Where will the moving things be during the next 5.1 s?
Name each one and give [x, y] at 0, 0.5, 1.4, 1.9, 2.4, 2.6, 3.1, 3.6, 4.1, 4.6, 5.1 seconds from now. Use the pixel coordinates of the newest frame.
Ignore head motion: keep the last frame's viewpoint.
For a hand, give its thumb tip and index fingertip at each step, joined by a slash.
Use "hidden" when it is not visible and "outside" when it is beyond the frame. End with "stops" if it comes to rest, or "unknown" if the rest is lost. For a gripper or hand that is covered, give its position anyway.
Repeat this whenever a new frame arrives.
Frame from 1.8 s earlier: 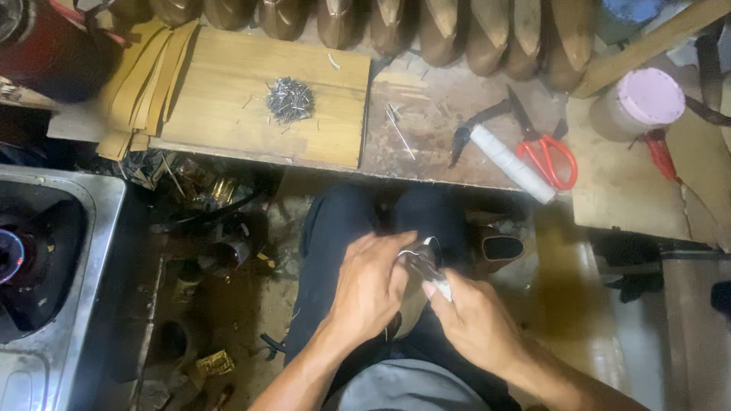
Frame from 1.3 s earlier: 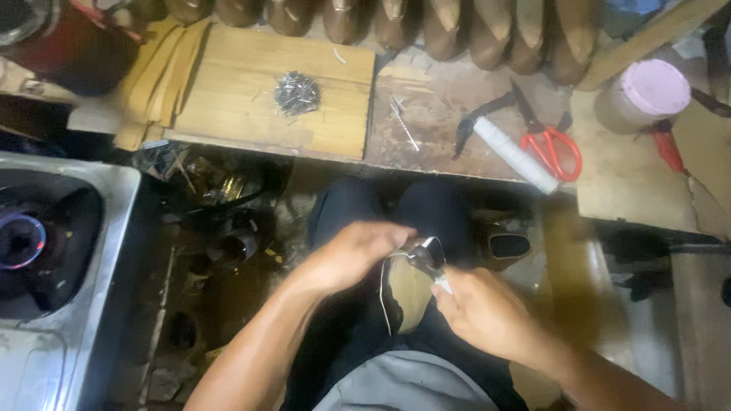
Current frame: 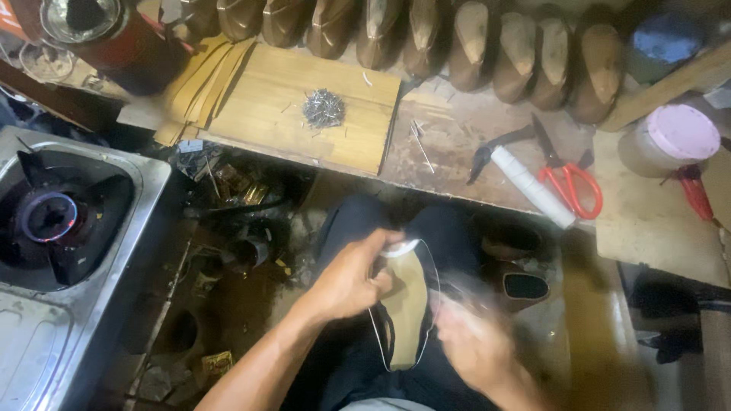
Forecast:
brown shoe on a last: [403, 304] [399, 303] [408, 281] [356, 293] [356, 319] [383, 334] [409, 341] [427, 354] [434, 329] [422, 256] [398, 266]
lasting pliers with white handles: [451, 303] [421, 292] [427, 330] [432, 358] hidden hidden hidden hidden hidden [496, 344] [469, 281]
left hand: [384, 274]/[397, 238] [379, 276]/[393, 237] [324, 235]/[330, 201] [321, 270]/[318, 245] [327, 298]/[332, 269] [354, 321]/[365, 296] [364, 326]/[365, 333] [373, 334]/[432, 326] [406, 326]/[417, 296] [448, 290]/[446, 260] [432, 298]/[427, 275]
right hand: [440, 311]/[438, 300] [423, 313]/[431, 311] [462, 329]/[450, 300] [406, 354]/[416, 308] [418, 379]/[409, 337] [427, 332]/[416, 318] [455, 337]/[453, 330] [475, 348]/[453, 325] [464, 369]/[470, 338] [476, 358]/[481, 337] [474, 291]/[465, 289]

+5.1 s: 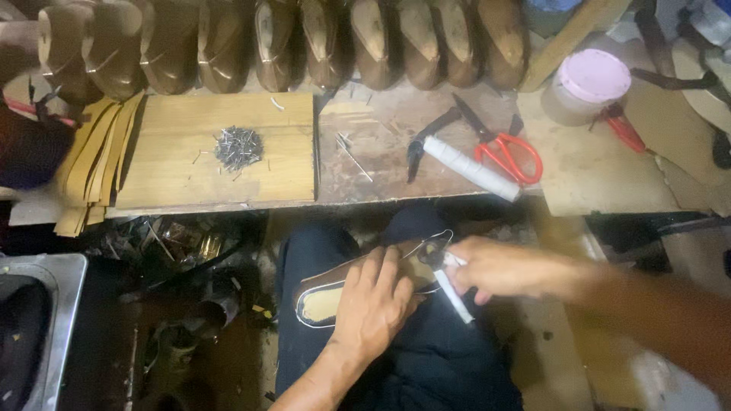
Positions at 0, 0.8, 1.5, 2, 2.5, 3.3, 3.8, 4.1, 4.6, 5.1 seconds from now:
brown shoe on a last: [371, 280] [373, 277] [366, 281] [369, 280] [370, 280] [371, 272] [388, 284] [388, 274] [376, 262] [380, 258]
lasting pliers with white handles: [445, 272] [438, 257] [465, 261] [447, 273] [452, 284] [407, 334] [402, 355] [392, 340] [367, 313] [375, 319]
left hand: [414, 301]/[402, 280] [415, 293]/[405, 272] [406, 300]/[396, 281] [407, 303]/[396, 284] [416, 303]/[403, 275] [329, 320]/[316, 289] [350, 354]/[352, 328] [349, 340]/[345, 310] [329, 315]/[327, 285] [350, 295]/[346, 266]
right hand: [452, 281]/[445, 281] [453, 285]/[457, 277] [450, 271]/[441, 278] [446, 273]/[444, 290] [444, 293]/[441, 299] [404, 344]/[393, 335] [406, 372]/[398, 354] [393, 355]/[388, 331] [373, 327]/[382, 324] [385, 332]/[389, 324]

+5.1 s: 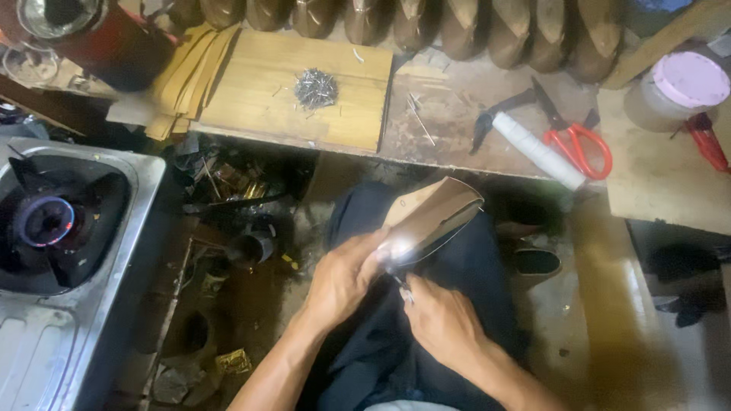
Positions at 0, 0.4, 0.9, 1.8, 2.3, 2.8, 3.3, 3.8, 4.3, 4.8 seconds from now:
brown shoe on a last: [420, 225] [425, 225] [425, 221] [425, 256] [412, 260] [403, 270] [402, 279] [422, 268] [273, 229] [87, 216]
lasting pliers with white handles: [401, 283] [404, 270] [413, 277] [534, 275] [461, 290] [455, 347] [482, 338] [509, 328] [359, 200] [131, 193]
left hand: [384, 253]/[385, 226] [373, 265]/[377, 224] [373, 268]/[374, 221] [365, 287]/[369, 255] [394, 249]/[383, 202] [394, 251]/[383, 222] [379, 238]/[386, 230] [345, 227]/[380, 210] [395, 249]/[398, 231] [410, 252]/[415, 247]
right hand: [408, 298]/[413, 291] [404, 289]/[413, 282] [410, 282]/[420, 284] [525, 265]/[505, 263] [449, 311]/[449, 293] [452, 339]/[457, 310] [446, 335]/[446, 322] [472, 323]/[486, 292] [333, 237]/[339, 191] [148, 211]/[118, 178]

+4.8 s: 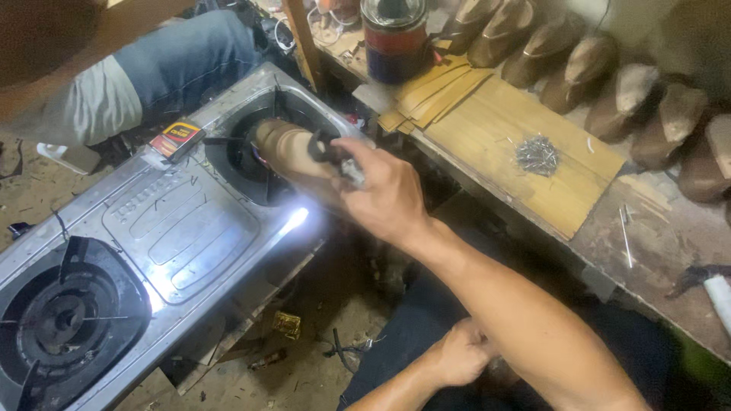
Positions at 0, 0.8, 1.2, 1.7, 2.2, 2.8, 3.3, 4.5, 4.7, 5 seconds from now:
brown shoe on a last: [303, 160] [423, 340] [509, 390] [531, 408] [514, 403] outside outside outside outside outside
lasting pliers with white handles: [340, 160] [509, 344] outside [583, 389] [560, 388] [593, 404] outside outside outside outside
left hand: [510, 345]/[515, 342] [389, 334]/[405, 262] [525, 372]/[523, 316] [552, 393]/[568, 342] [554, 367]/[559, 333] [569, 402]/[573, 354] [567, 365]/[571, 347] [575, 403]/[581, 361] outside/[589, 368] [567, 380]/[577, 358]
right hand: [342, 180]/[340, 144] [501, 362]/[485, 344] outside outside/[591, 403] outside/[573, 389] outside outside/[574, 390] outside outside outside/[591, 402]

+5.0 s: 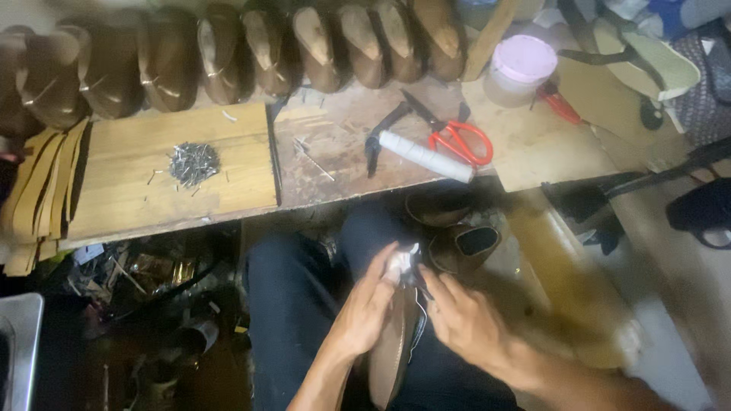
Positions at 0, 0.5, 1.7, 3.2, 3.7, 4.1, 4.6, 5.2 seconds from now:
brown shoe on a last: [394, 328] [403, 330] [402, 333] [397, 342] [384, 338] [381, 331] [373, 319] [376, 318]
lasting pliers with white handles: [421, 282] [430, 284] [436, 298] [432, 319] [419, 326] [415, 376] stops
hammer with white handle: [415, 152] [415, 152] [415, 152] [415, 152] [415, 152] [415, 152] [436, 157] [449, 282]
left hand: [392, 272]/[393, 245] [402, 286]/[398, 250] [409, 278]/[405, 251] [401, 311]/[397, 262] [368, 273]/[370, 257] [359, 270]/[356, 247] [352, 275]/[344, 239] [354, 277]/[339, 238]
right hand: [430, 302]/[422, 263] [451, 315]/[431, 268] [439, 313]/[433, 278] [432, 332]/[436, 321] [418, 347]/[417, 334] [414, 261]/[417, 231] [442, 185]/[437, 163] [420, 304]/[409, 283]

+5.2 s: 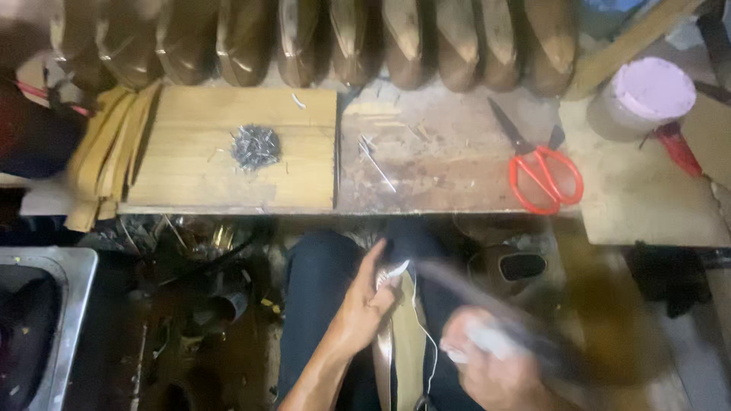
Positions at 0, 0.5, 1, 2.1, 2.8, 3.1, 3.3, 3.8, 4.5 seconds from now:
hammer with white handle: [497, 331] [431, 296] [427, 302] [501, 400] [453, 301] [432, 298] [467, 252] [490, 188] [490, 188]
left hand: [389, 290]/[380, 244] [367, 259]/[396, 244] [355, 247]/[401, 242] [354, 245]/[405, 239] [356, 248]/[401, 243] [356, 247]/[400, 240] [360, 247]/[402, 242] [370, 248]/[397, 239] [394, 264]/[393, 260]
right hand: [456, 341]/[448, 315] [417, 310]/[426, 284] [436, 330]/[429, 289] [480, 373]/[469, 346] [461, 338]/[461, 316] [435, 322]/[449, 303] [463, 273]/[479, 244] [469, 250]/[474, 224] [449, 376]/[447, 375]

